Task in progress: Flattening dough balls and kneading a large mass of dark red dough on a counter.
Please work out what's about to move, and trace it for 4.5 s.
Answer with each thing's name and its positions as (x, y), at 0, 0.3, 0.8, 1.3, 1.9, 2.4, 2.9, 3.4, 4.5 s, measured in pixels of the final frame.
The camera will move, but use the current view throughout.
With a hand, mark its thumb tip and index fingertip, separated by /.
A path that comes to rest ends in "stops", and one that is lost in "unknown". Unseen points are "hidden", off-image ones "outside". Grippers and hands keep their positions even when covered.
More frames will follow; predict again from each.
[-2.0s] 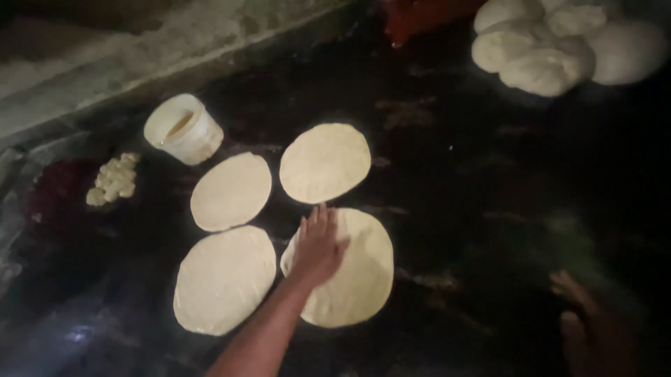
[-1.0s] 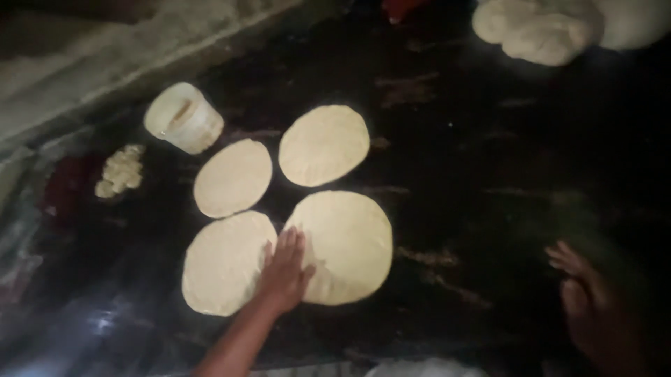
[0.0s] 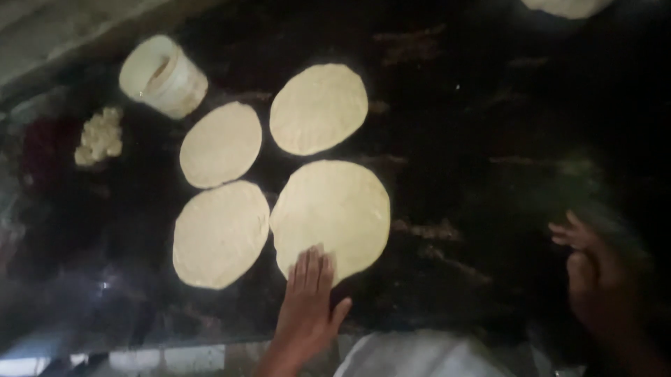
left hand: (347, 297)/(324, 249) (376, 293)/(349, 244) (386, 281)/(370, 235) (398, 203)/(379, 165) (343, 161)/(333, 136) (314, 195)/(298, 168) (359, 181)/(349, 152) (387, 184)/(374, 153) (399, 226)/(375, 189)
right hand: (575, 252)/(563, 235) (573, 246)/(563, 226) (569, 242)/(559, 228) (575, 242)/(566, 222) (588, 236)/(588, 207) (581, 233)/(572, 216) (585, 233)/(582, 208) (573, 230)/(565, 208) (593, 220)/(583, 197)

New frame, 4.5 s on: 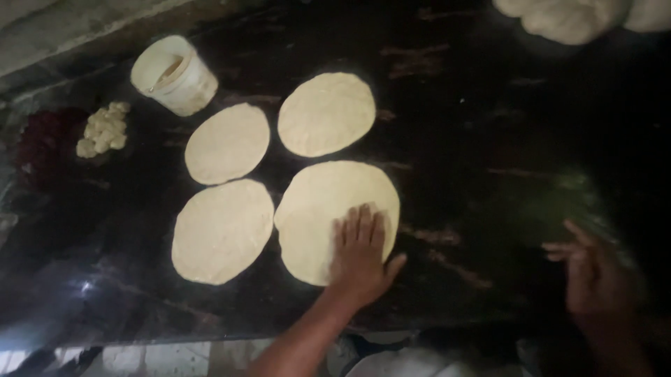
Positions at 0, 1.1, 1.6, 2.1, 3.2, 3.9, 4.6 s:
large flat dough round: (337, 222) (343, 188) stops
white dough portion: (567, 20) (567, 20) outside hidden (401, 121) (405, 101) (399, 111)
left hand: (393, 235)/(373, 197) (298, 245)/(292, 221) unknown
right hand: (578, 246)/(571, 223) (564, 125)/(578, 111) outside unknown

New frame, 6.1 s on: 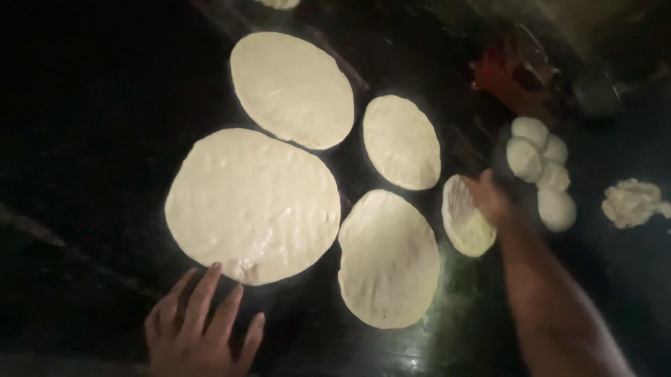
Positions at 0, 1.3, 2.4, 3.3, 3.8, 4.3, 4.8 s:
white dough portion: (469, 216) (479, 223) (476, 231) (473, 230) (468, 230) (464, 233) (443, 238)
left hand: (257, 320)/(235, 295) (247, 313)/(225, 290) (261, 346)/(242, 320) (271, 346)/(256, 319) (263, 340)/(247, 315) (242, 312)/(221, 289) (204, 297)/(179, 271)
right hand: (502, 178)/(501, 169) (497, 252)/(496, 235) (476, 271)/(468, 256) (465, 233)/(456, 224) (456, 219)/(449, 210) (457, 196)/(442, 193) (451, 186)/(441, 187)

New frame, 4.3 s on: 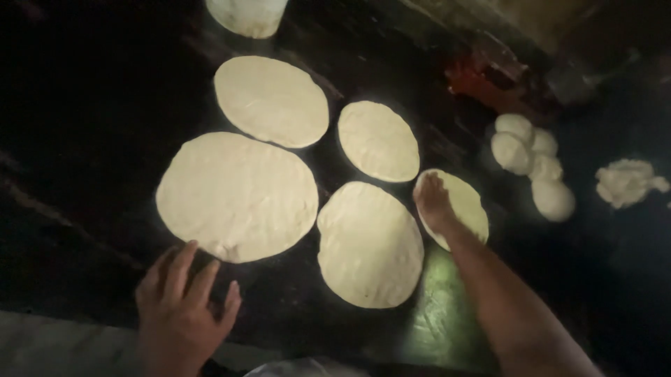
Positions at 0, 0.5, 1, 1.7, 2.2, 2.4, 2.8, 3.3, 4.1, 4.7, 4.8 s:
white dough portion: (453, 209) (433, 218) (441, 231) (428, 223) (431, 220) (435, 224) (447, 226) (430, 225) (422, 218) (433, 210) (436, 213)
left hand: (228, 289)/(207, 270) (196, 284)/(171, 261) (173, 283)/(155, 259) (156, 275)/(137, 254) (154, 275)/(131, 260) (148, 274)/(127, 262) (141, 273)/(122, 257) (139, 285)/(128, 261) (158, 278)/(135, 259) (176, 283)/(158, 267) (176, 286)/(157, 270)
right hand: (438, 174)/(426, 176) (430, 165)/(425, 170) (454, 184)/(446, 184) (409, 185)/(412, 176) (395, 181)/(400, 168) (412, 172)/(405, 175) (402, 220)/(399, 230) (426, 206)/(428, 196) (439, 205)/(445, 190) (471, 230)/(462, 214) (472, 242)/(471, 219)

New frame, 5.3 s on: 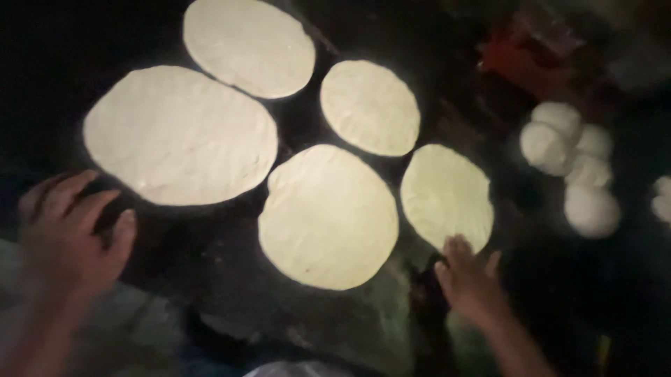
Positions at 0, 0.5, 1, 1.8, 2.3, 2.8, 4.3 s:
left hand: (110, 220)/(90, 199) (117, 224)/(96, 204) (114, 222)/(95, 199) (72, 245)/(42, 203) outside outside outside
right hand: (434, 264)/(447, 238) (407, 210)/(422, 181) (453, 135)/(461, 135) (412, 174)/(403, 155) (102, 196)/(97, 157) (70, 165)/(82, 133) outside

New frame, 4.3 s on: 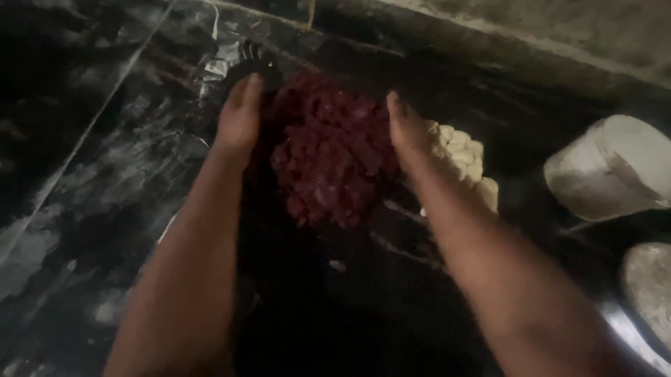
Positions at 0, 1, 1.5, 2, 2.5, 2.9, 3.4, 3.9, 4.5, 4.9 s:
dark red dough mass: (330, 155) (370, 356) (395, 337) stops
smaller dark red dough mass: hidden (365, 143) (365, 143) (365, 143) (365, 143) (365, 143) (365, 143) (365, 143) (380, 121) (402, 222)
left hand: (254, 78)/(250, 76) (318, 353)/(291, 302) (292, 304)/(282, 274) (309, 214)/(290, 197) (313, 214)/(303, 203) (318, 227)/(307, 211) (331, 224)/(320, 211) (307, 139)/(290, 126) (321, 69)/(312, 51) (346, 154)/(321, 142)
right hand: (396, 94)/(402, 98) (412, 376)/(383, 327) (386, 176)/(401, 156) (426, 163)/(427, 156) (433, 143)/(424, 124) (441, 131)/(439, 131) (432, 125)/(431, 128) (419, 78)/(412, 78) (351, 64)/(332, 64) (368, 154)/(357, 148)

